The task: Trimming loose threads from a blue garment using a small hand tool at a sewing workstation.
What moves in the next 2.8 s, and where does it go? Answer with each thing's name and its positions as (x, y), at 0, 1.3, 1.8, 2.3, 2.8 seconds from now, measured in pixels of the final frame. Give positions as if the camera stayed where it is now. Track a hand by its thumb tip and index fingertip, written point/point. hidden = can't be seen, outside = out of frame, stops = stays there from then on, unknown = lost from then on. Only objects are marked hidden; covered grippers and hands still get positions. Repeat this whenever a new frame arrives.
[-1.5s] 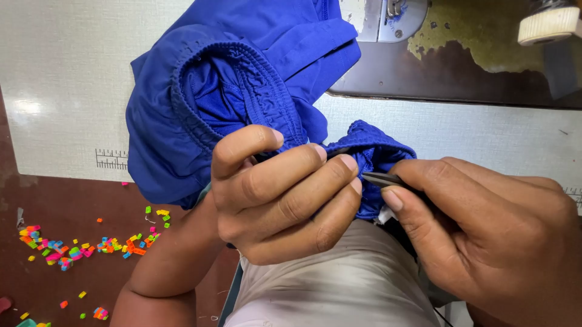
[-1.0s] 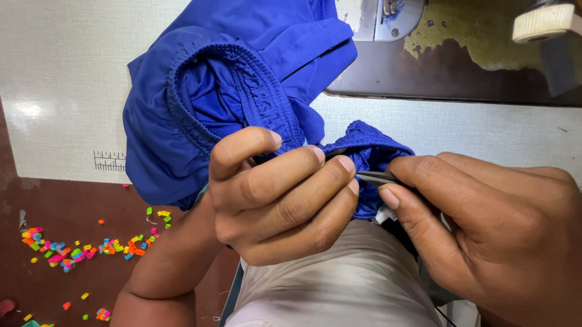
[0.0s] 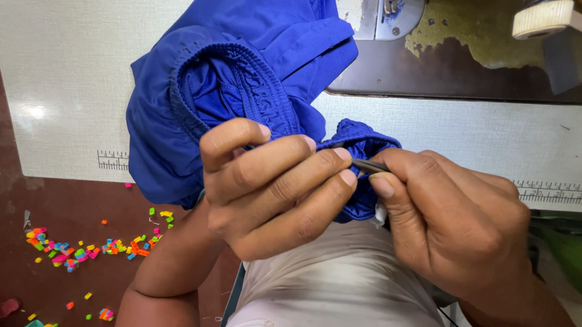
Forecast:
blue shorts with light blue stripes: (247, 97) (231, 217) (177, 159) (224, 122) (234, 108)
small black thread snips: (375, 168) (433, 192) (446, 208) (446, 195) (437, 225)
left hand: (329, 183)/(349, 179) (313, 190)/(328, 187) (330, 259)/(337, 212) (340, 192)/(353, 193) (358, 159)/(350, 175)
right hand: (387, 173)/(377, 166) (372, 183)/(377, 180) (369, 193)/(385, 178) (390, 176)/(387, 175) (385, 189)/(390, 194)

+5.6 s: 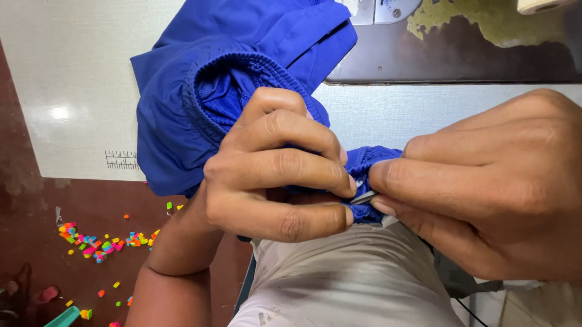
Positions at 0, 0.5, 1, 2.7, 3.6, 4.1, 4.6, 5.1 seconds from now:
blue shorts with light blue stripes: (246, 91) (243, 93) (230, 96) (231, 102) (198, 129) (211, 149) (226, 150) (231, 151)
small black thread snips: hidden hidden (363, 209) (362, 209) (381, 252) (384, 230) (387, 212) (388, 211)
left hand: (353, 196)/(349, 218) (340, 205)/(346, 216) (335, 208)/(344, 217) (325, 200)/(342, 209) (289, 211)/(317, 205) (289, 233)/(323, 234) (300, 238)/(335, 233) (303, 241)/(333, 236)

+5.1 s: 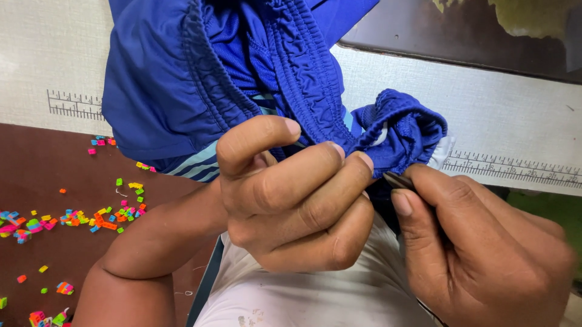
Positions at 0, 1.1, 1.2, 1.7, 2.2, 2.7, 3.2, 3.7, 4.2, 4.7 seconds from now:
blue shorts with light blue stripes: (253, 86) (238, 96) (235, 98) (235, 98) (220, 89) (232, 129) (237, 111) (244, 110) (238, 112) (233, 122)
small black thread snips: (405, 184) (430, 191) (459, 179) (474, 20) hidden hidden hidden hidden hidden hidden
left hand: (343, 201)/(360, 203) (355, 198)/(357, 196) (348, 197)/(352, 197) (337, 196)/(351, 200) (355, 160)/(342, 161) (385, 303)/(315, 186) (361, 170)/(366, 159) (371, 170)/(355, 180) (372, 180)/(361, 177) (336, 190)/(330, 195)
right hand: (412, 183)/(405, 174) (415, 176)/(402, 172) (453, 176)/(428, 167) (483, 28)/(492, 24) (377, 152)/(380, 117) (349, 199)/(370, 160) (392, 191)/(402, 149) (404, 154)/(426, 138) (421, 169)/(435, 157) (529, 55)/(514, 63)

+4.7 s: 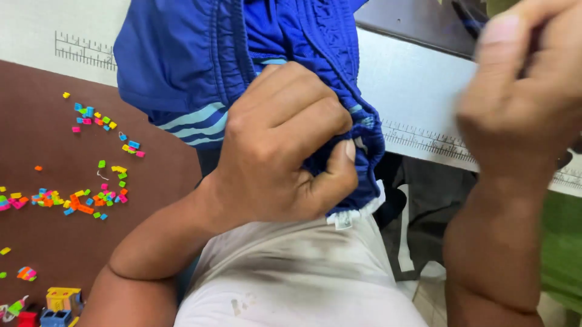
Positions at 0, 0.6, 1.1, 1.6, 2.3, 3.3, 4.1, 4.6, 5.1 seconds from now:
blue shorts with light blue stripes: (255, 64) (251, 64) (241, 61) (236, 61) (240, 60) (247, 60) (244, 61) (258, 56) (265, 63)
left hand: (341, 139)/(334, 143) (361, 81)/(366, 87) (360, 74)/(370, 75) (358, 75)/(367, 76) (352, 81)/(367, 80) (371, 90)/(372, 93) (350, 96)/(364, 96) (376, 109)/(369, 97) (381, 133)/(361, 126)
right hand: (513, 40)/(499, 51) (391, 84)/(406, 79) (397, 98)/(408, 89) (404, 107)/(414, 96) (403, 123)/(410, 108) (414, 110)/(411, 94) (433, 98)/(425, 94) (408, 135)/(432, 92) (400, 87)/(410, 94)

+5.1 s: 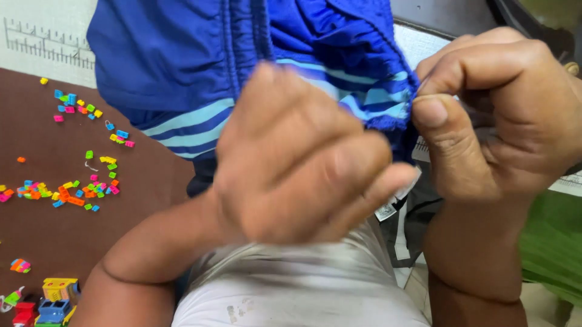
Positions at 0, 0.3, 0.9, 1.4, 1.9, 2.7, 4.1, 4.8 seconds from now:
blue shorts with light blue stripes: (259, 59) (250, 67) (250, 59) (243, 62) (226, 63) (232, 67) (257, 74) (263, 95)
left hand: (414, 166)/(381, 145) (397, 148)/(368, 122) (366, 109)/(397, 95) (381, 97)/(379, 99) (386, 90)/(379, 97) (379, 112)/(385, 123) (368, 140)/(387, 111) (389, 152)/(379, 146)
right hand: (423, 91)/(431, 96) (411, 99)/(427, 99) (428, 107)/(428, 113) (427, 98)/(436, 96) (423, 82)/(423, 90) (410, 108)/(412, 127) (438, 162)/(430, 115) (387, 146)/(431, 126)

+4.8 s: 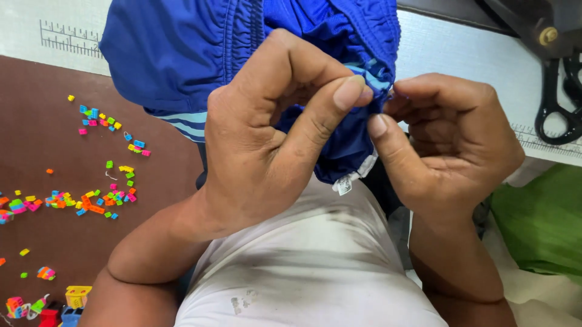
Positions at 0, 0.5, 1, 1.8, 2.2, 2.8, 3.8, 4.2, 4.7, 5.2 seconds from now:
blue shorts with light blue stripes: (250, 55) (313, 177) (313, 177) (313, 177) (313, 177) (313, 177) (209, 95) (208, 125) (226, 82) hidden
small black thread snips: hidden hidden outside (555, 131) (540, 151) (528, 2) hidden hidden hidden hidden
left hand: (354, 86)/(349, 87) (352, 114)/(354, 114) outside (220, 12)/(226, 14) (294, 69)/(326, 83) (273, 94)/(308, 112) (176, 83)/(185, 87) (265, 76)/(211, 58) unknown
right hand: (371, 110)/(410, 86) (462, 28)/outside (566, 50)/(553, 26) (489, 95)/(487, 131) (476, 107)/(513, 185) (534, 16)/(549, 26) (277, 106)/(271, 99) (327, 108)/(333, 72) (577, 90)/outside unknown

